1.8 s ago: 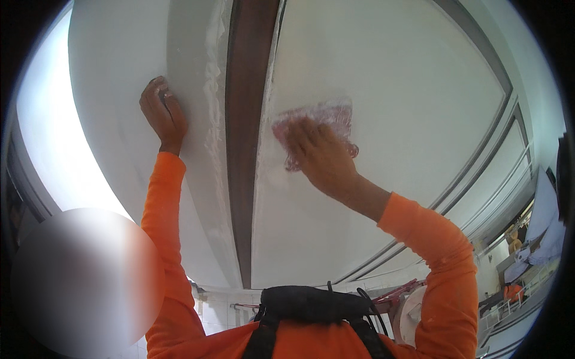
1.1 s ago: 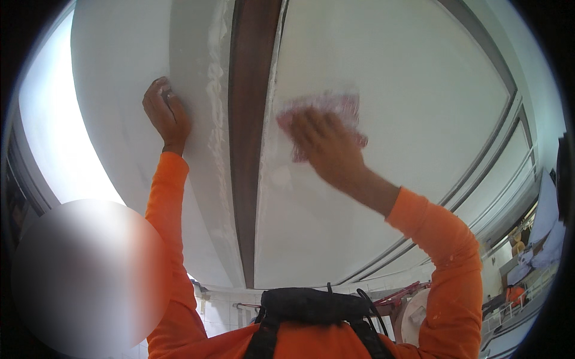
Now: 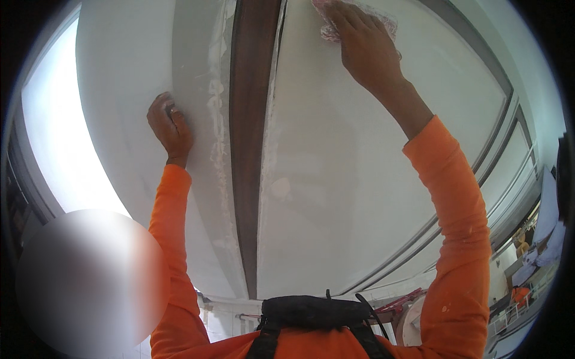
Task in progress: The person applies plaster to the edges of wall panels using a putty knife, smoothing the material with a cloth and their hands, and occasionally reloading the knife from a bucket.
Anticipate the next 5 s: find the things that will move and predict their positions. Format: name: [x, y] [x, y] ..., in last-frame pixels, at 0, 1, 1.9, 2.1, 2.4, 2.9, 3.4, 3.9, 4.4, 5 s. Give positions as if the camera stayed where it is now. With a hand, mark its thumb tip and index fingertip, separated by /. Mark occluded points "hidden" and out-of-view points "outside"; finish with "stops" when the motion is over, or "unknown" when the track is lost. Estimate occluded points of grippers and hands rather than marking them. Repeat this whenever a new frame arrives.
wide red plaster-stained putty knife: [356, 22] [313, 127] [317, 133] [320, 119] [320, 123] [317, 166] [311, 139] [324, 106] [333, 92] [336, 87]
right hand: [337, 32]/[327, 3] [294, 150]/[289, 123] [310, 148]/[303, 117] [307, 139]/[300, 112] [303, 143]/[296, 114] [306, 189]/[291, 164] [295, 156]/[291, 128] [305, 126]/[299, 99] [314, 114]/[306, 83] [320, 108]/[313, 79]

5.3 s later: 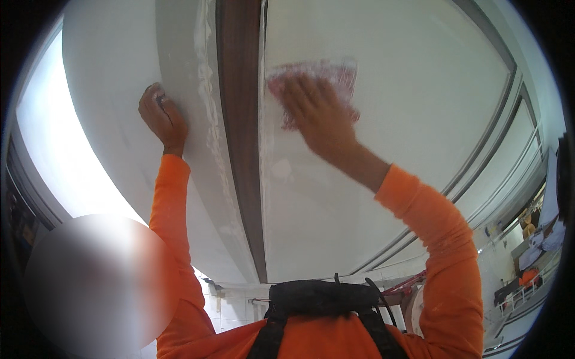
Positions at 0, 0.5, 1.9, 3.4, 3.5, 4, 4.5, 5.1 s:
wide red plaster-stained putty knife: [315, 92] [320, 124] [319, 99] [245, 114] [253, 114] [310, 104] [315, 102] [313, 109]
right hand: [298, 114]/[288, 87] [300, 147]/[291, 116] [290, 130]/[283, 95] [234, 132]/[260, 103] [244, 138]/[265, 107] [287, 124]/[280, 93] [282, 133]/[278, 100] [282, 137]/[279, 104]

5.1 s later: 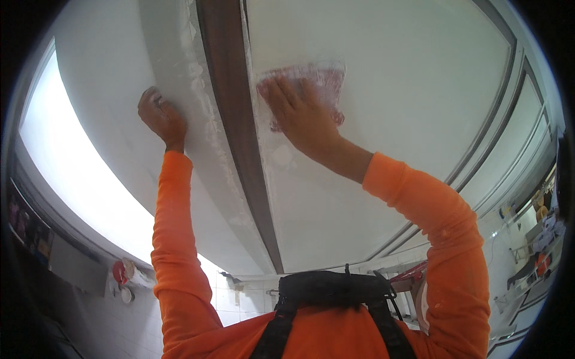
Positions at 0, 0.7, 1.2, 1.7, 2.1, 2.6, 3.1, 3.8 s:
wide red plaster-stained putty knife: [304, 95] [309, 136] [303, 103] [301, 38] [306, 120] [309, 40] [312, 115] [314, 68]
right hand: [276, 125]/[269, 94] [287, 161]/[273, 132] [279, 132]/[265, 103] [279, 60]/[263, 30] [284, 147]/[270, 120] [283, 59]/[269, 30] [296, 139]/[280, 114] [300, 90]/[283, 63]

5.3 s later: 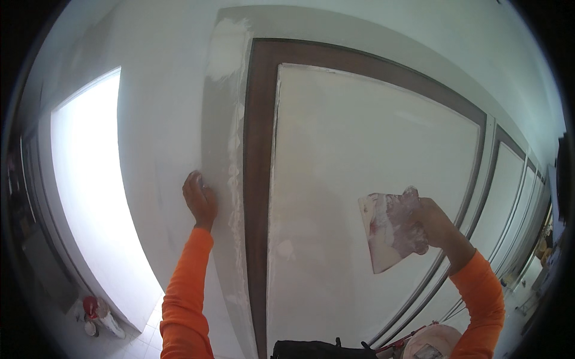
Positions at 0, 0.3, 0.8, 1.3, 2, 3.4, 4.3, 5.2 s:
wide red plaster-stained putty knife: [393, 229] [393, 230] [391, 233] [384, 247] [223, 179] outside [153, 20] [148, 31]
left hand: [205, 188]/[200, 174] [201, 191]/[195, 178] [199, 195]/[186, 182] [192, 213]/[173, 195] [156, 257]/[139, 233] [150, 260]/[138, 235] unknown
right hand: [408, 233]/[403, 223] [407, 227]/[405, 221] [409, 209]/[408, 204] [406, 204]/[401, 199] [266, 149]/[263, 138] outside [175, 19]/[152, 25] [161, 27]/[153, 26]

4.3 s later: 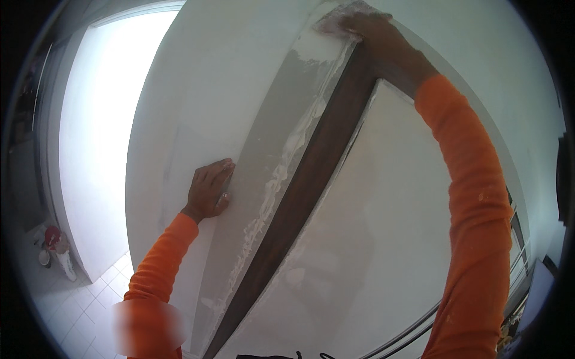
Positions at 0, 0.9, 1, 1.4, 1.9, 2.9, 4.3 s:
right hand: [365, 32]/[345, 21] [363, 34]/[353, 26] [372, 41]/[363, 36] outside outside/[347, 1] outside unknown

